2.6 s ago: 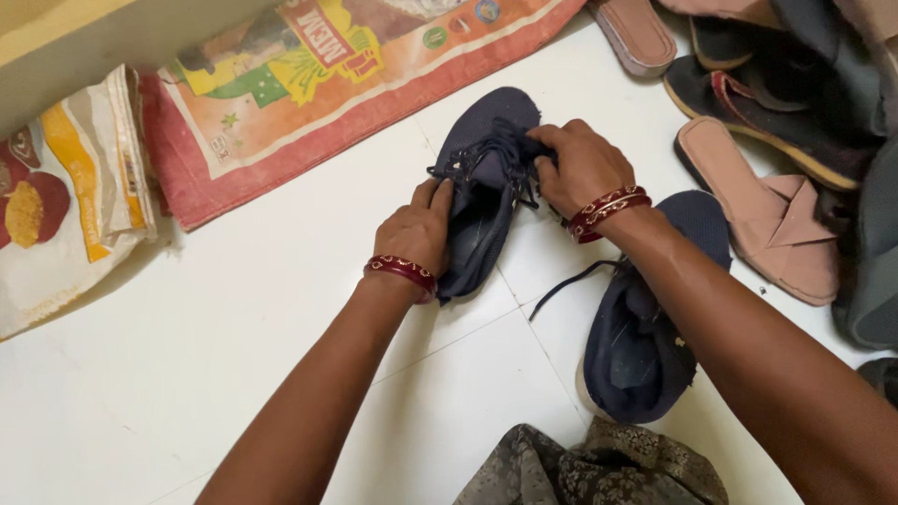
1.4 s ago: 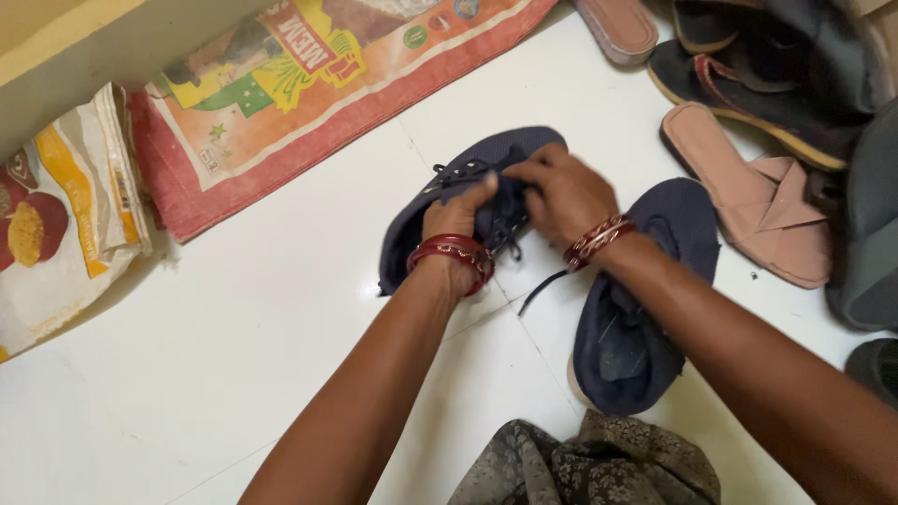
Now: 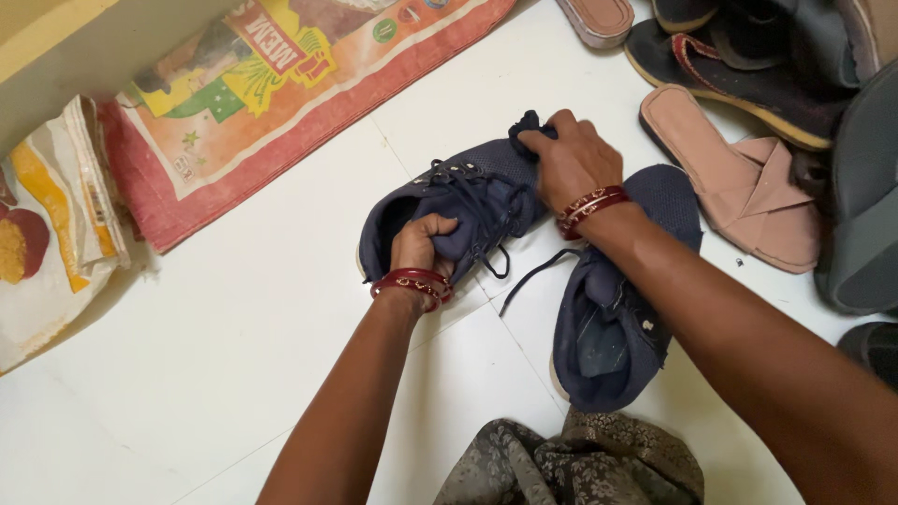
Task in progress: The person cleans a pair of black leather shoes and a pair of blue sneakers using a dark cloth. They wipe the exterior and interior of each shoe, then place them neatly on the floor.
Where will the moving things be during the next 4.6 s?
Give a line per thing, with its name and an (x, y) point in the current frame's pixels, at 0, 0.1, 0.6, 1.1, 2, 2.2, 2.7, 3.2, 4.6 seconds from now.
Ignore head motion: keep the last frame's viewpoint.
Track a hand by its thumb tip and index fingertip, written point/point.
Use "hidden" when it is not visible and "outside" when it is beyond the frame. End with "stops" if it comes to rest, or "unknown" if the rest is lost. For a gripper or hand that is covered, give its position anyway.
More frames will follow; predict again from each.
navy blue sneaker: (466, 208) (466, 208) (468, 203) (466, 199) (469, 208) (470, 204) (468, 204) (472, 202) outside
dark cloth: (530, 136) (508, 145) (544, 131) (485, 178) (532, 143) (520, 149) (513, 168) (499, 199) hidden
left hand: (450, 219)/(456, 212) (449, 220)/(456, 212) (452, 223)/(448, 213) (452, 224)/(450, 214) (457, 224)/(450, 214) (457, 216)/(460, 209) (442, 186)/(466, 189) (442, 185)/(465, 186) outside
right hand: (545, 159)/(519, 138) (514, 174)/(492, 154) (560, 161)/(533, 138) (504, 208)/(476, 183) (546, 166)/(519, 144) (527, 175)/(510, 150) (516, 198)/(494, 175) (517, 214)/(493, 198) unknown

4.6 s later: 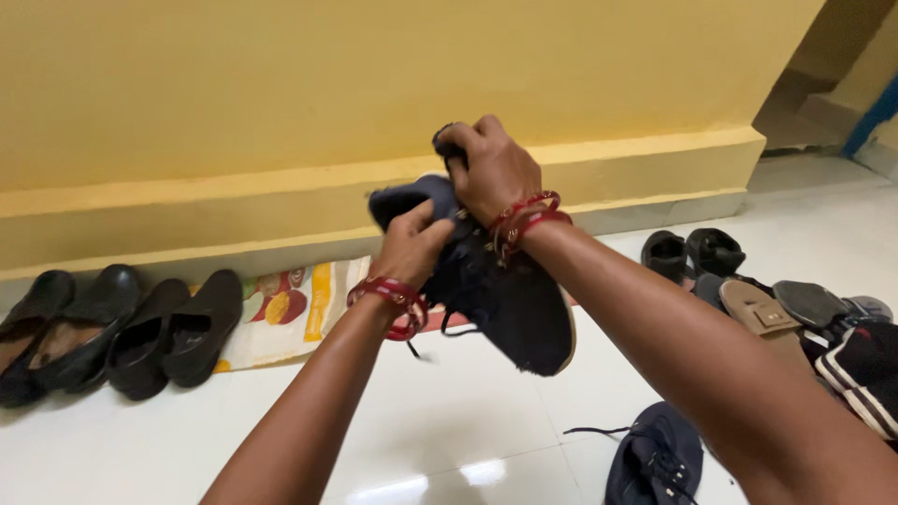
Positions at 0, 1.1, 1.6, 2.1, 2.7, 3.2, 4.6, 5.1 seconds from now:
navy blue sneaker: (484, 274) (503, 273) (539, 290) (541, 301) (543, 288) (553, 290) (571, 306) (518, 281)
dark cloth: (449, 144) (515, 200) (528, 177) (531, 198) (538, 223) (541, 209) (517, 207) (524, 225)
left hand: (448, 218)/(450, 221) (488, 214)/(500, 193) (517, 233)/(515, 200) (521, 246)/(523, 214) (514, 247)/(507, 211) (522, 250)/(513, 216) (538, 263)/(529, 226) (499, 247)/(485, 218)
right hand: (450, 156)/(444, 143) (520, 224)/(512, 205) (530, 181)/(526, 167) (533, 203)/(527, 189) (544, 225)/(535, 210) (545, 215)/(536, 202) (523, 209)/(515, 196) (529, 238)/(521, 222)

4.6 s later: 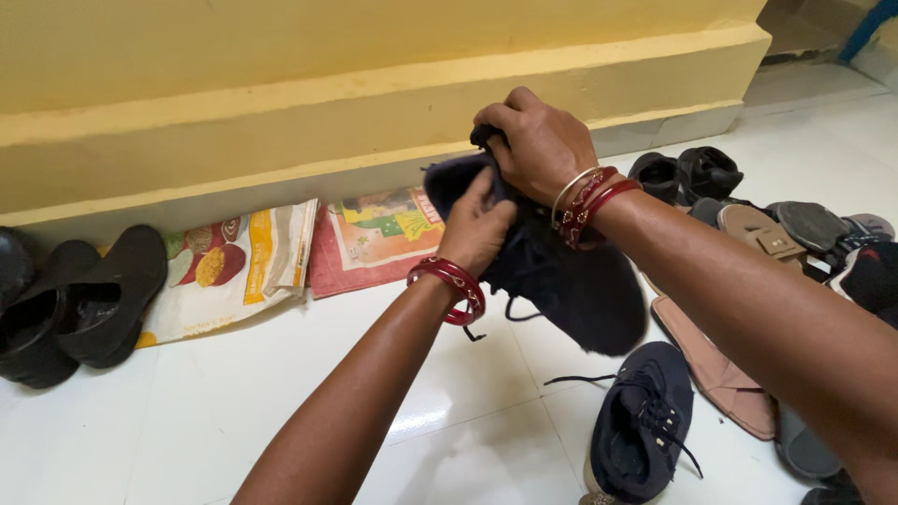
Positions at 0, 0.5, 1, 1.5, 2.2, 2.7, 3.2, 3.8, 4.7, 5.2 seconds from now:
navy blue sneaker: (544, 255) (486, 228) (479, 229) (508, 250) (487, 207) (490, 193) (498, 161) (506, 159) (465, 166) (473, 189)
dark cloth: (485, 139) (494, 162) (500, 176) (464, 164) (483, 145) (542, 104) (582, 176) (577, 163) (472, 254) (491, 124)
left hand: (509, 207)/(498, 165) (464, 189)/(448, 156) (450, 191)/(430, 164) (479, 204)/(482, 198) (435, 188)/(454, 182) (438, 182)/(459, 171) (429, 147)/(468, 147) (524, 187)/(518, 176) (404, 142)/(450, 132) (411, 150)/(465, 133)
right hand: (492, 141)/(483, 126) (499, 177)/(490, 158) (507, 195)/(497, 177) (472, 169)/(463, 155) (493, 160)/(481, 147) (551, 116)/(547, 97) (566, 104)/(549, 122) (577, 90)/(585, 97) (481, 236)/(470, 203) (486, 142)/(483, 114)

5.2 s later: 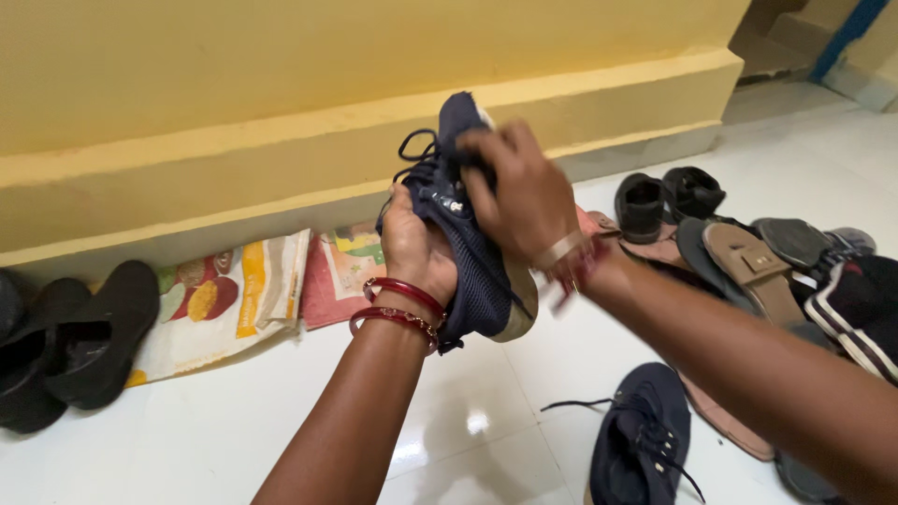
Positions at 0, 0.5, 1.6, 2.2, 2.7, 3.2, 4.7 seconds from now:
navy blue sneaker: (460, 217) (440, 205) (492, 324) (512, 301) (483, 299) (480, 297) (576, 332)
navy blue sneaker: (641, 442) (641, 442) (641, 442) (641, 442) (641, 442) (641, 442) (619, 423)
dark cloth: (473, 157) (472, 211) (533, 223) (488, 207) (480, 230) (456, 213) (639, 371)
left hand: (398, 182)/(450, 163) (377, 193)/(420, 175) (480, 275)/(454, 258) (478, 226)/(486, 232) (444, 218)/(452, 215) (436, 224)/(437, 219) (570, 400)/(558, 370)
right hand: (469, 174)/(465, 148) (481, 231)/(471, 204) (511, 200)/(513, 191) (488, 217)/(489, 203) (484, 267)/(468, 240) (461, 239)/(456, 218) (633, 383)/(643, 363)

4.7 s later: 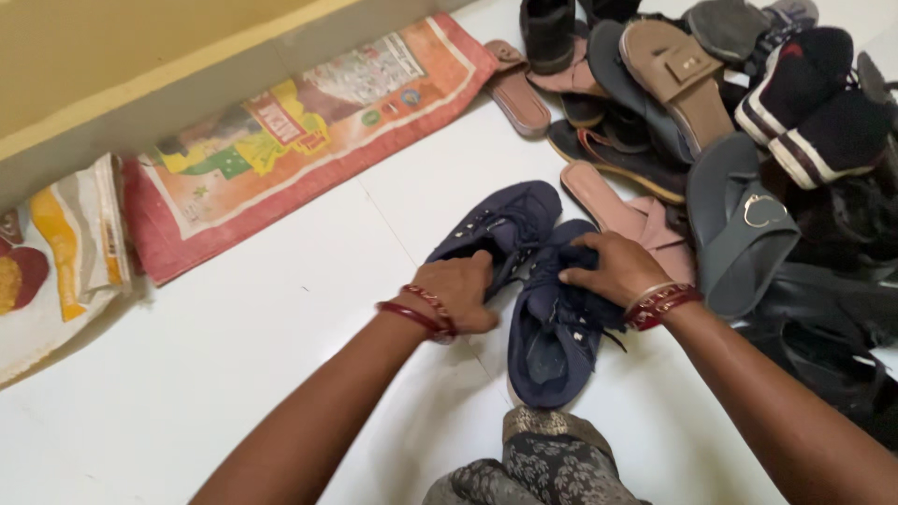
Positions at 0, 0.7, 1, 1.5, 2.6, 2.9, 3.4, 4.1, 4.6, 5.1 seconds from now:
navy blue sneaker: (491, 236) (420, 241) (408, 232) (417, 232) (415, 234) (402, 231) (384, 225) (370, 211) stops
navy blue sneaker: (558, 316) (481, 308) (462, 313) (475, 316) (475, 293) (474, 274) (468, 260) (518, 245) (501, 228) (488, 234)
dark cloth: (572, 261) (580, 220) (430, 190) (463, 176) (485, 249) (491, 222) (533, 230) (565, 248) stops
left hand: (490, 320)/(476, 284) (435, 300)/(423, 283) (425, 296)/(426, 273) (427, 314)/(430, 282) (434, 301)/(428, 269) (439, 290)/(426, 267) (423, 275)/(392, 283) (409, 260)/(421, 244) (447, 212)/(453, 219) (502, 181)/(492, 178)
right hand: (566, 278)/(578, 248) (569, 195)/(571, 184) (439, 211)/(427, 194) (476, 193)/(458, 182) (467, 327)/(484, 263) (484, 269)/(484, 246) (521, 247)/(529, 227) (552, 235)/(553, 240) (554, 223)/(550, 234) (513, 190)/(516, 182)

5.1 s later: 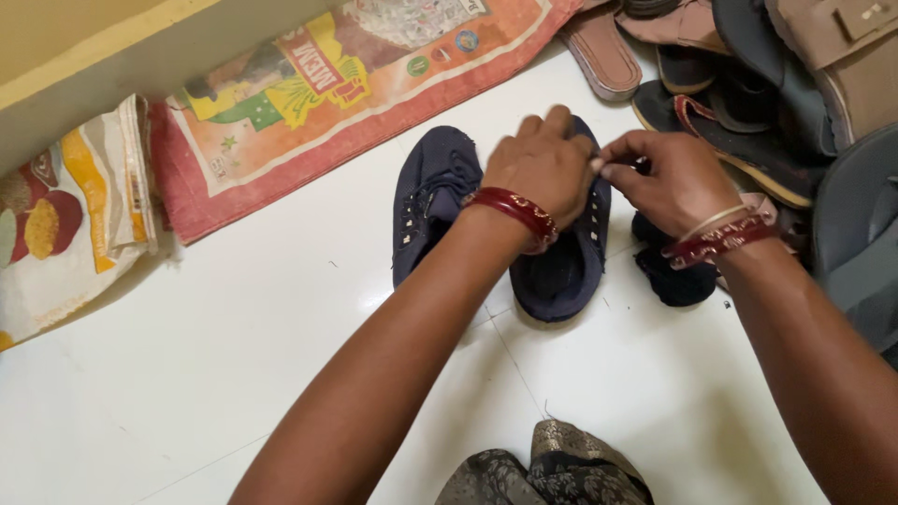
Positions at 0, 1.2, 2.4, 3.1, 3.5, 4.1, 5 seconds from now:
navy blue sneaker: (432, 203) (420, 231) (380, 195) (368, 205) (369, 195) (373, 198) (432, 215)
navy blue sneaker: (564, 231) (548, 224) (519, 215) (519, 215) (519, 215) (523, 217) (539, 213)
left hand: (594, 164)/(579, 155) (389, 178)/(395, 164) (324, 171)/(319, 176) (385, 166)/(381, 150) (421, 214)/(427, 175) (415, 242)/(413, 187) (525, 249)/(491, 244)
right hand: (604, 173)/(607, 160) (557, 172)/(587, 134) (490, 200)/(491, 195) (462, 178)/(459, 168) (462, 182)/(458, 162) (524, 212)/(542, 210) (530, 257)/(521, 244)

